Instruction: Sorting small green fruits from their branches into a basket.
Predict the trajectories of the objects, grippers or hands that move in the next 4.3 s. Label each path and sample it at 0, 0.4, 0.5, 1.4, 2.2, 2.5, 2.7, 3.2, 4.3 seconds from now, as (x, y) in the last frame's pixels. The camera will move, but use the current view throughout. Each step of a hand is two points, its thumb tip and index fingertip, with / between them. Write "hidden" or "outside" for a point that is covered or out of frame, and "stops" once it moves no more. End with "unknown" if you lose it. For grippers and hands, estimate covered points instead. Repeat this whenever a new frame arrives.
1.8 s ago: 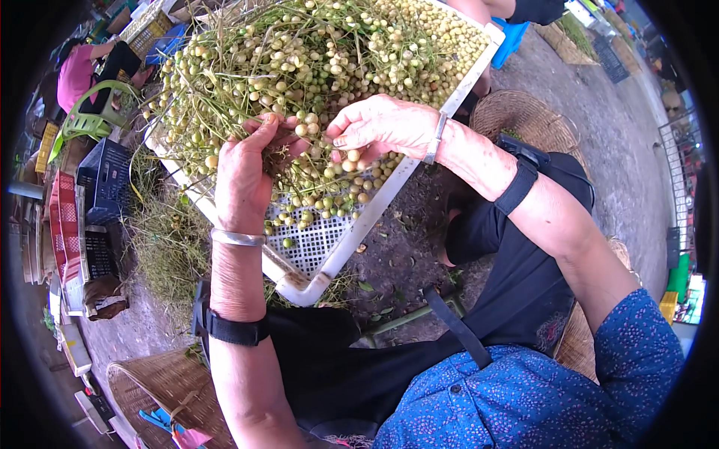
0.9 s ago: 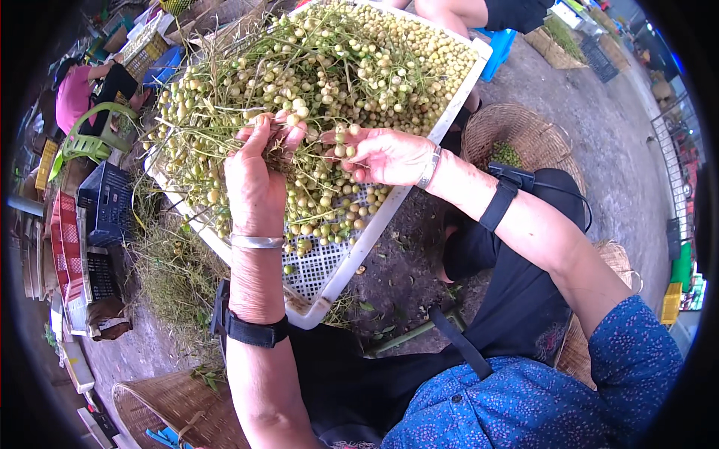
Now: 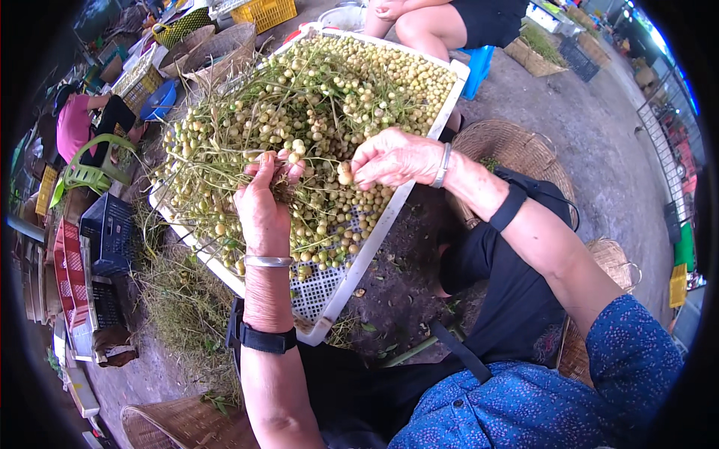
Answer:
branch bunch with small green fruits: (276, 168) (288, 163) (301, 158) (297, 172) (278, 176) (255, 184) (281, 163) (266, 176) (269, 176)
left hand: (266, 157)/(268, 160) (294, 149)/(300, 147) (304, 147)/(310, 145) (307, 166)/(312, 169) (276, 160)/(286, 166) (245, 169)/(255, 170) (284, 157)/(290, 153) (272, 161)/(281, 162) (280, 161)/(292, 166)
right hand: (362, 173)/(359, 178) (472, 125)/(468, 121) (433, 123)/(424, 115) (453, 139)/(454, 137) (303, 178)/(303, 178) (296, 165)/(292, 173) (326, 129)/(319, 149) (306, 176)/(299, 183) (300, 183)/(299, 186)

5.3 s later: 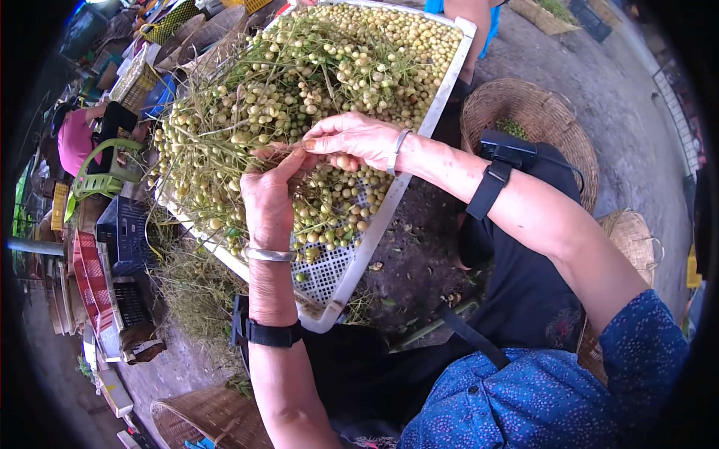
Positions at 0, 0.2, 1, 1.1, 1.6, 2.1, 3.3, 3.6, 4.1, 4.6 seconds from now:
branch bunch with small green fruits: (270, 157) (270, 157) (259, 163) (252, 167) (267, 164) (253, 166) (249, 213) (279, 210) (286, 195) (266, 181)
left hand: (293, 149)/(292, 146) (296, 152)/(291, 147) (275, 149)/(271, 148) (260, 149)/(256, 150) (272, 147)/(268, 146) (260, 150)/(253, 149) (273, 209)/(273, 221) (310, 203)/(320, 216) (317, 204)/(318, 203) (289, 205)/(287, 209)
right hand: (309, 146)/(305, 149) (304, 147)/(303, 147) (325, 128)/(318, 124) (334, 116)/(322, 115) (311, 143)/(308, 149) (340, 128)/(339, 124) (379, 181)/(376, 179) (336, 194)/(340, 192) (366, 231)/(388, 227) (342, 184)/(329, 185)

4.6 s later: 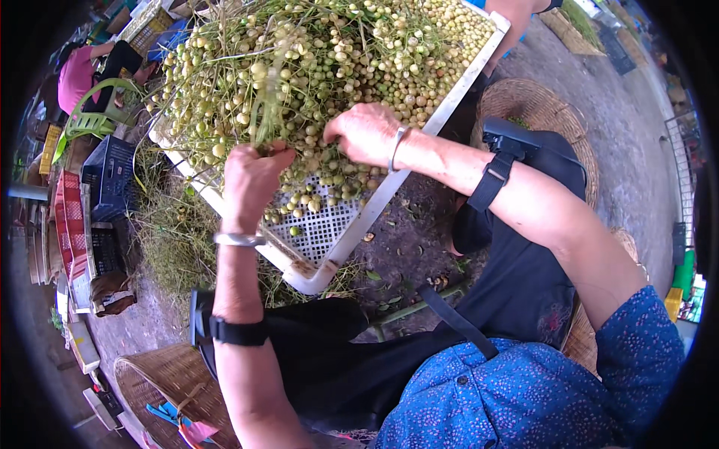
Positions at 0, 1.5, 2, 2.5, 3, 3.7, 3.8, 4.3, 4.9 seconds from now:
branch bunch with small green fruits: (267, 126) (285, 116) (282, 124) (289, 120) (291, 118) (288, 116) (285, 114) (285, 111) (270, 129)
left hand: (288, 154)/(285, 159) (303, 106)/(305, 101) (297, 117)/(299, 112) (305, 115)/(306, 108) (306, 109)/(306, 101) (304, 114)/(314, 105) (309, 113)/(323, 109) (326, 117)/(334, 114) (264, 125)/(267, 126)
right hand: (348, 142)/(334, 142) (342, 110)/(337, 114) (359, 91)/(352, 103) (338, 107)/(347, 127) (358, 93)/(362, 98) (354, 85)/(337, 90) (354, 85)/(337, 89) (328, 102)/(314, 107) (333, 95)/(331, 121)

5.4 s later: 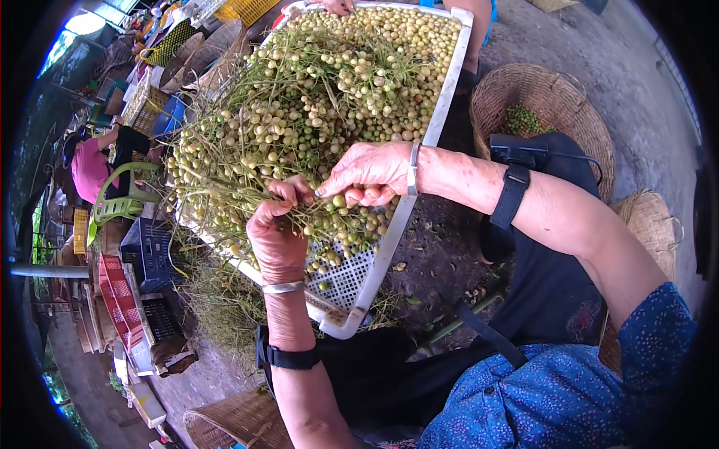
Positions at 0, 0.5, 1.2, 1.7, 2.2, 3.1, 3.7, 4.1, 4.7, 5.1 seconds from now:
branch bunch with small green fruits: (281, 205) (287, 195) (287, 192) (294, 190) (298, 190) (301, 186) (284, 189) (283, 179) (290, 175) (287, 167)
left hand: (282, 203)/(288, 199) (323, 192)/(326, 189) (321, 193)/(322, 190) (327, 191)/(330, 189) (333, 201)/(340, 204) (328, 186)/(333, 185) (288, 168)/(298, 160) (280, 159)/(288, 153) (287, 155)/(292, 150) (330, 166)/(331, 170)
right hand: (322, 196)/(339, 205) (315, 178)/(326, 179) (328, 191)/(338, 191) (338, 184)/(352, 183) (326, 197)/(330, 193) (340, 168)/(342, 171) (346, 199)/(338, 197) (351, 145)/(338, 150) (338, 162)/(345, 174) (345, 121)/(337, 155)

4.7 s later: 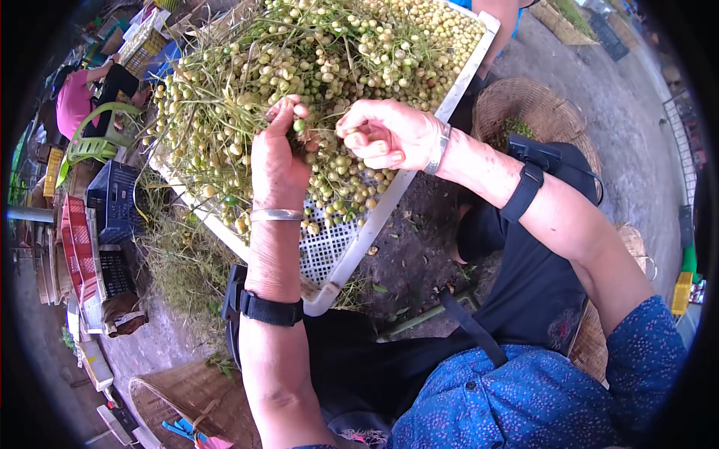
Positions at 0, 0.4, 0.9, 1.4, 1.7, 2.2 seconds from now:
branch bunch with small green fruits: (286, 123) (287, 113) (326, 114) (311, 123) (301, 128) (304, 121)
left hand: (288, 104)/(294, 99) (335, 121)/(333, 127) (360, 139)/(359, 134) (346, 134)/(351, 148) (328, 129)/(335, 137) (333, 129)/(342, 138)
right hand: (343, 120)/(348, 134) (357, 82)/(339, 116) (348, 95)/(338, 108) (330, 100)/(326, 129) (329, 110)/(317, 99) (348, 124)/(339, 116)

